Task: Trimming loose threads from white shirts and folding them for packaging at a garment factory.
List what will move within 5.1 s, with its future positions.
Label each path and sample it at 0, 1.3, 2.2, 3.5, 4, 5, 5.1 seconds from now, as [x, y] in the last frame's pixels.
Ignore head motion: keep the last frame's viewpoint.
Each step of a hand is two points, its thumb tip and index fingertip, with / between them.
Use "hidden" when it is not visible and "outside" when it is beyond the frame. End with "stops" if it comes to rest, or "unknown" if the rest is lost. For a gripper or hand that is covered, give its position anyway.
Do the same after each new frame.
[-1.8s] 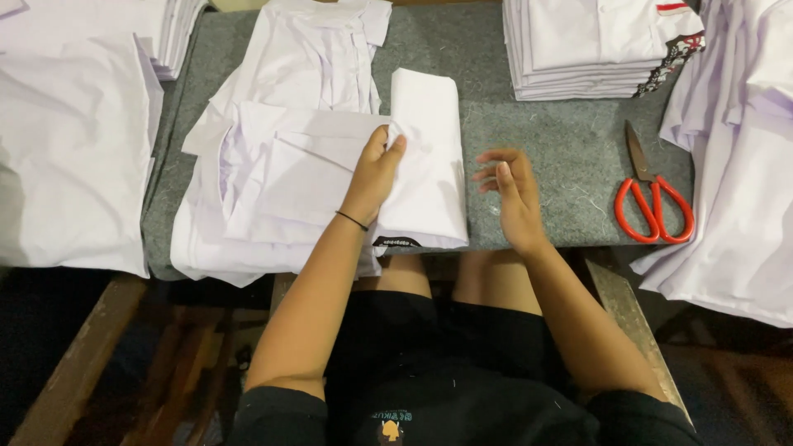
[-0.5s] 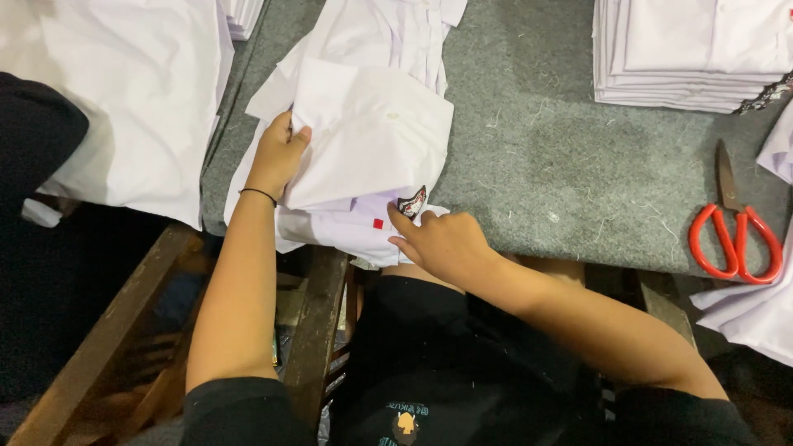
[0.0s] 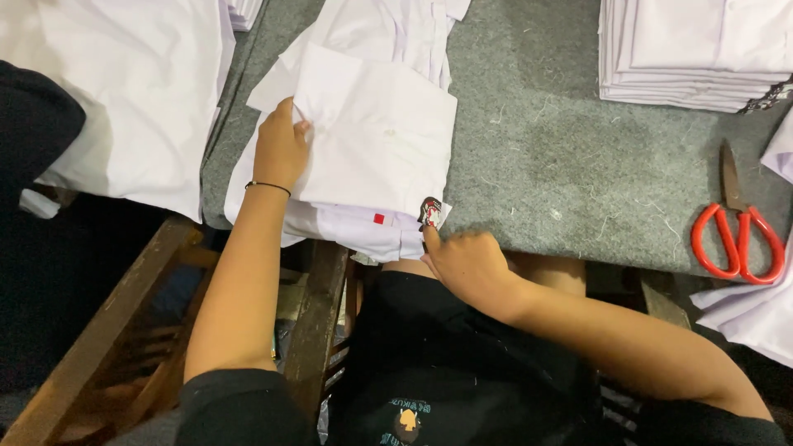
white collared shirt with flag patch: [374, 136] [374, 134] [367, 136] [527, 166] [525, 145] [528, 136] [529, 137]
left hand: [305, 122]/[295, 104] [393, 167]/[387, 130] [317, 172]/[306, 165] [464, 150]/[436, 94] [546, 225]/[547, 180] [543, 213]/[544, 165] [542, 215]/[544, 165]
right hand: [428, 255]/[437, 241] [420, 243]/[417, 181] [457, 123]/[469, 115] [605, 257]/[604, 236] [563, 162]/[547, 150] [550, 63]/[544, 66] [524, 110]/[507, 76]

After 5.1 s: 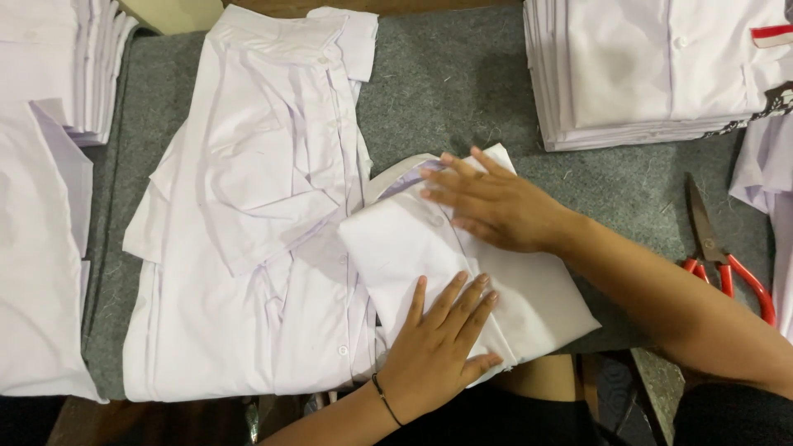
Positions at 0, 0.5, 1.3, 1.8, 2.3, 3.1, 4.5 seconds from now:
white collared shirt with flag patch: [468, 263] [465, 272] [463, 278] [455, 278] [457, 280] [555, 238] [485, 266]
left hand: [503, 360]/[494, 294] [446, 330]/[458, 272] [340, 214]/[312, 161] [348, 277]/[328, 246] [393, 318]/[365, 272] [331, 304]/[322, 286] [392, 188]/[391, 179]
right hand: [456, 223]/[426, 193] [473, 203]/[464, 185] [469, 201]/[458, 181] [478, 246]/[469, 223] [441, 316]/[433, 264] [652, 239]/[650, 172] [539, 174]/[536, 160]

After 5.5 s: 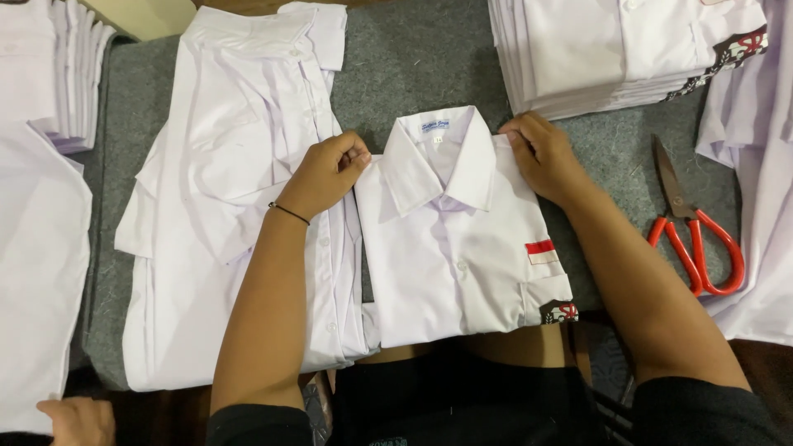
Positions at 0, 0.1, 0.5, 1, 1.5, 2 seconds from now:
right hand: [511, 129]/[501, 131] [513, 128]/[501, 129] [520, 131]/[511, 125] [511, 133]/[514, 120] [516, 129]/[520, 114] [507, 143]/[502, 142]

